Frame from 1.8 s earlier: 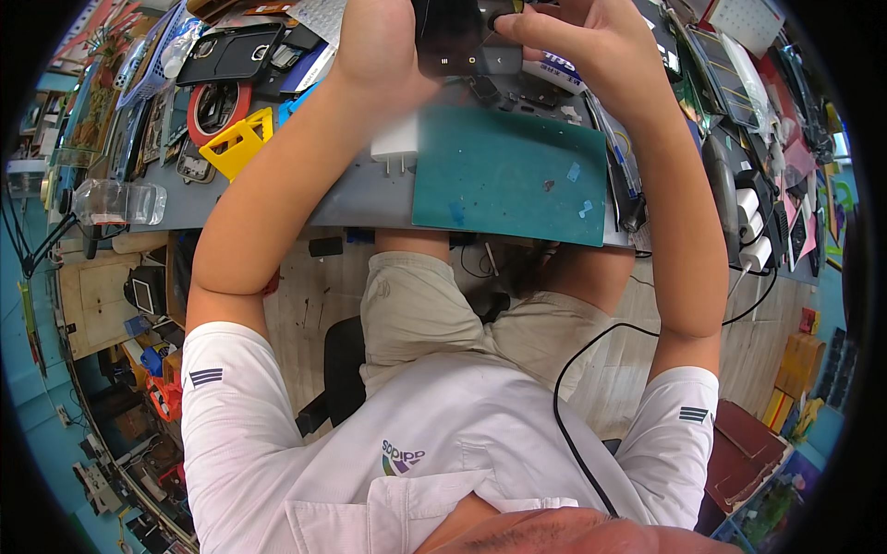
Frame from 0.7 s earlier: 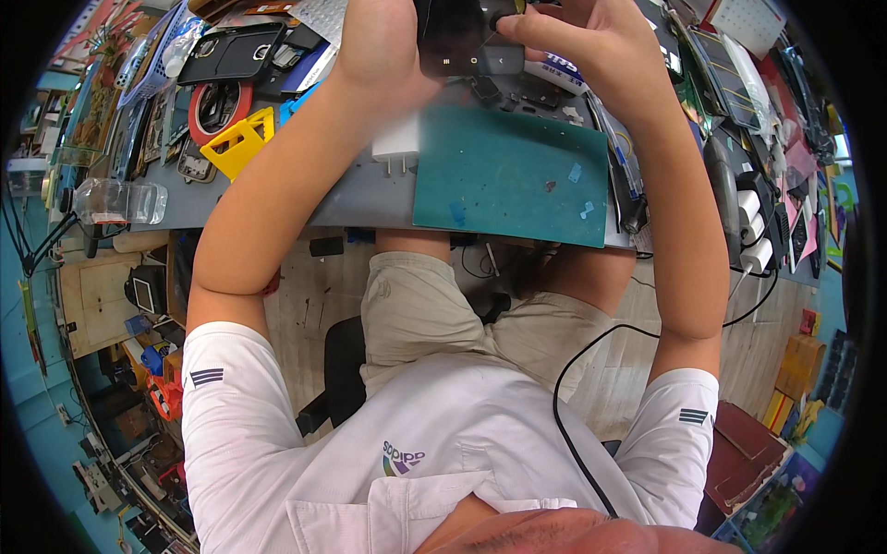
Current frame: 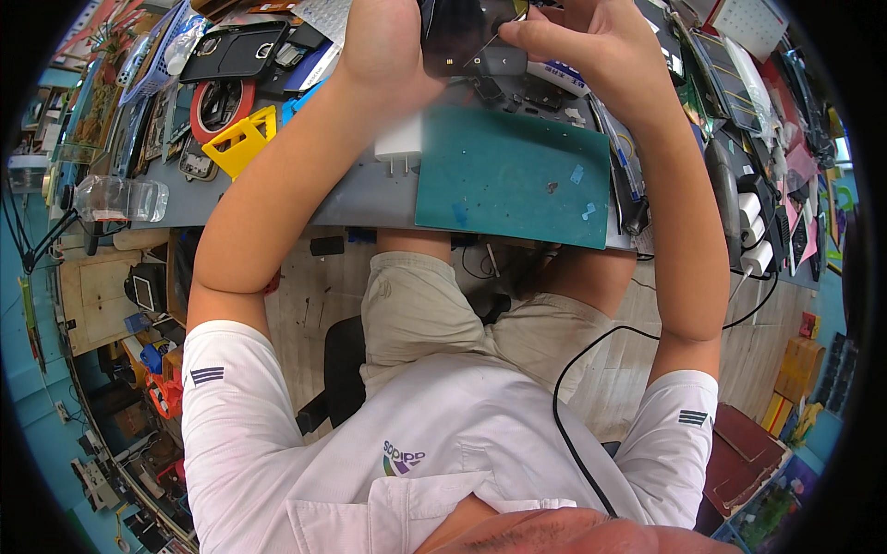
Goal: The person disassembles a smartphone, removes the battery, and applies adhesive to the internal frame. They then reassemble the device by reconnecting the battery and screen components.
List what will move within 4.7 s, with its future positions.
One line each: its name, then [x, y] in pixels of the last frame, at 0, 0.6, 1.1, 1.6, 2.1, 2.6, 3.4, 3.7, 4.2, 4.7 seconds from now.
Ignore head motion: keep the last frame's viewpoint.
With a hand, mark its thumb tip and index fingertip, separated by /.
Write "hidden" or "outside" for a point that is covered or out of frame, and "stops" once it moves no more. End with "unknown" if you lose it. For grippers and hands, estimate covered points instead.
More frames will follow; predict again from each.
right hand: [520, 32]/outside [489, 64]/outside [493, 57]/outside [503, 25]/outside outside [513, 4]/outside outside outside [517, 7]/outside [512, 13]/outside

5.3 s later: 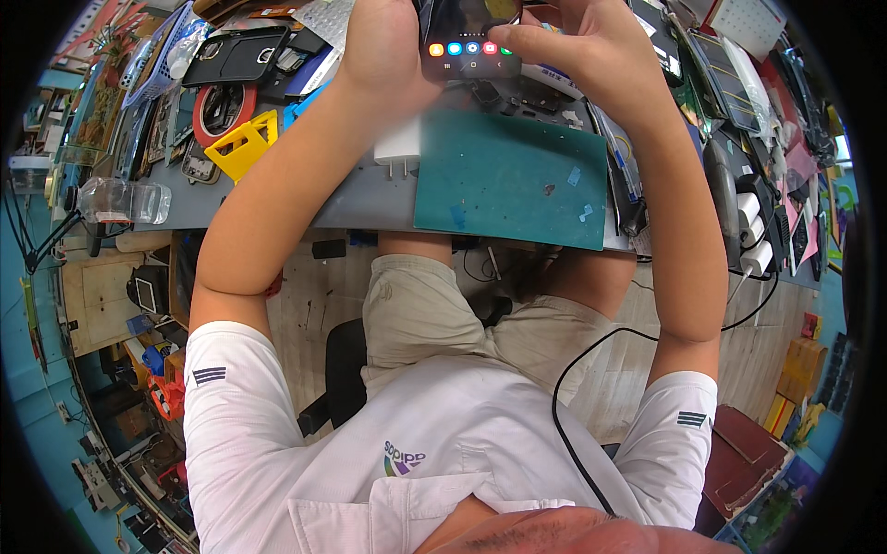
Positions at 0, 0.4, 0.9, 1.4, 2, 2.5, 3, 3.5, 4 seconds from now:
right hand: [508, 32]/outside [506, 17]/outside [508, 3]/outside [482, 13]/outside [525, 15]/outside [520, 30]/outside stops

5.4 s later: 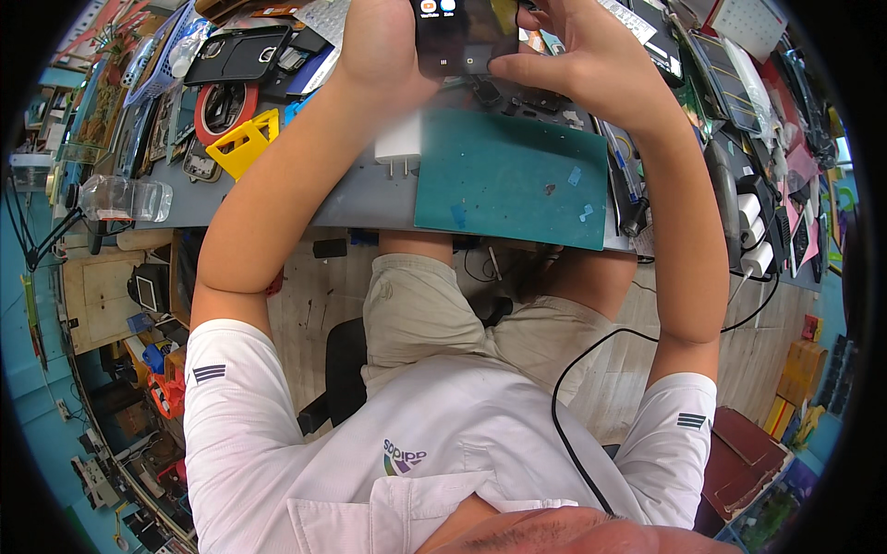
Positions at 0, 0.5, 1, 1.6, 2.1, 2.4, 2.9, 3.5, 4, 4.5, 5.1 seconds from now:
black smartphone with open back: [467, 25] [468, 24] [471, 24] [474, 25] [469, 28] [474, 30] [477, 32] [478, 31] [478, 30] [477, 28] [482, 6]
left hand: outside outside outside outside outside outside outside outside outside outside [551, 7]/outside
right hand: [510, 61]/outside [510, 57]/outside [487, 59]/outside outside outside outside outside outside outside outside outside

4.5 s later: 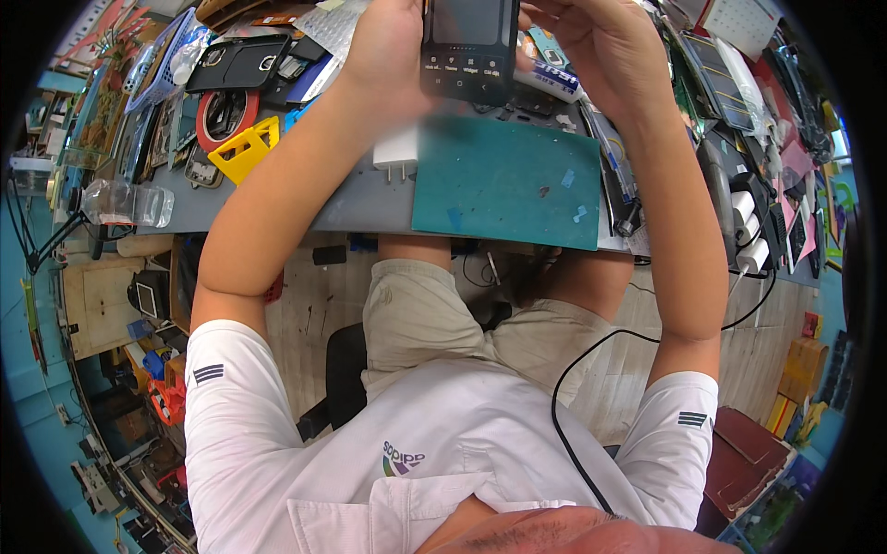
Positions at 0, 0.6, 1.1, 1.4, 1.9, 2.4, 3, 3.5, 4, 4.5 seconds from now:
black smartphone with open back: [470, 36] [474, 15] stops
left hand: outside [539, 14]/outside [528, 22]/outside stops

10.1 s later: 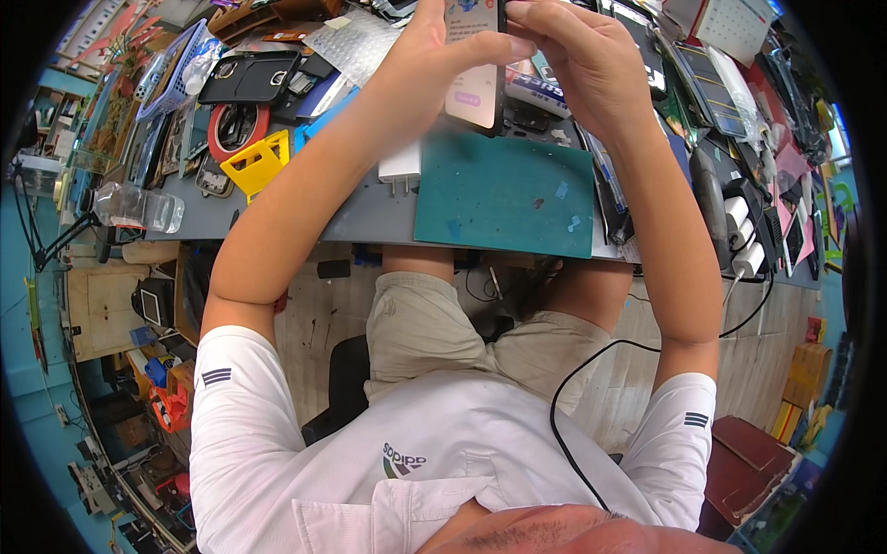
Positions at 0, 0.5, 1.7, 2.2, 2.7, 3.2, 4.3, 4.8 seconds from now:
black smartphone with open back: [474, 50] [474, 49] [475, 49] [449, 45] [450, 45] [430, 31] [475, 66] [472, 60]
left hand: [521, 45]/outside [521, 45]/outside [519, 38]/outside outside/[499, 4] outside outside outside/[526, 28] outside/[515, 20]
right hand: [523, 10]/[497, 0] [524, 8]/outside [527, 4]/outside [506, 10]/outside [501, 26]/[497, 11] [479, 57]/[470, 42] [512, 31]/[527, 28] [505, 30]/[511, 14]

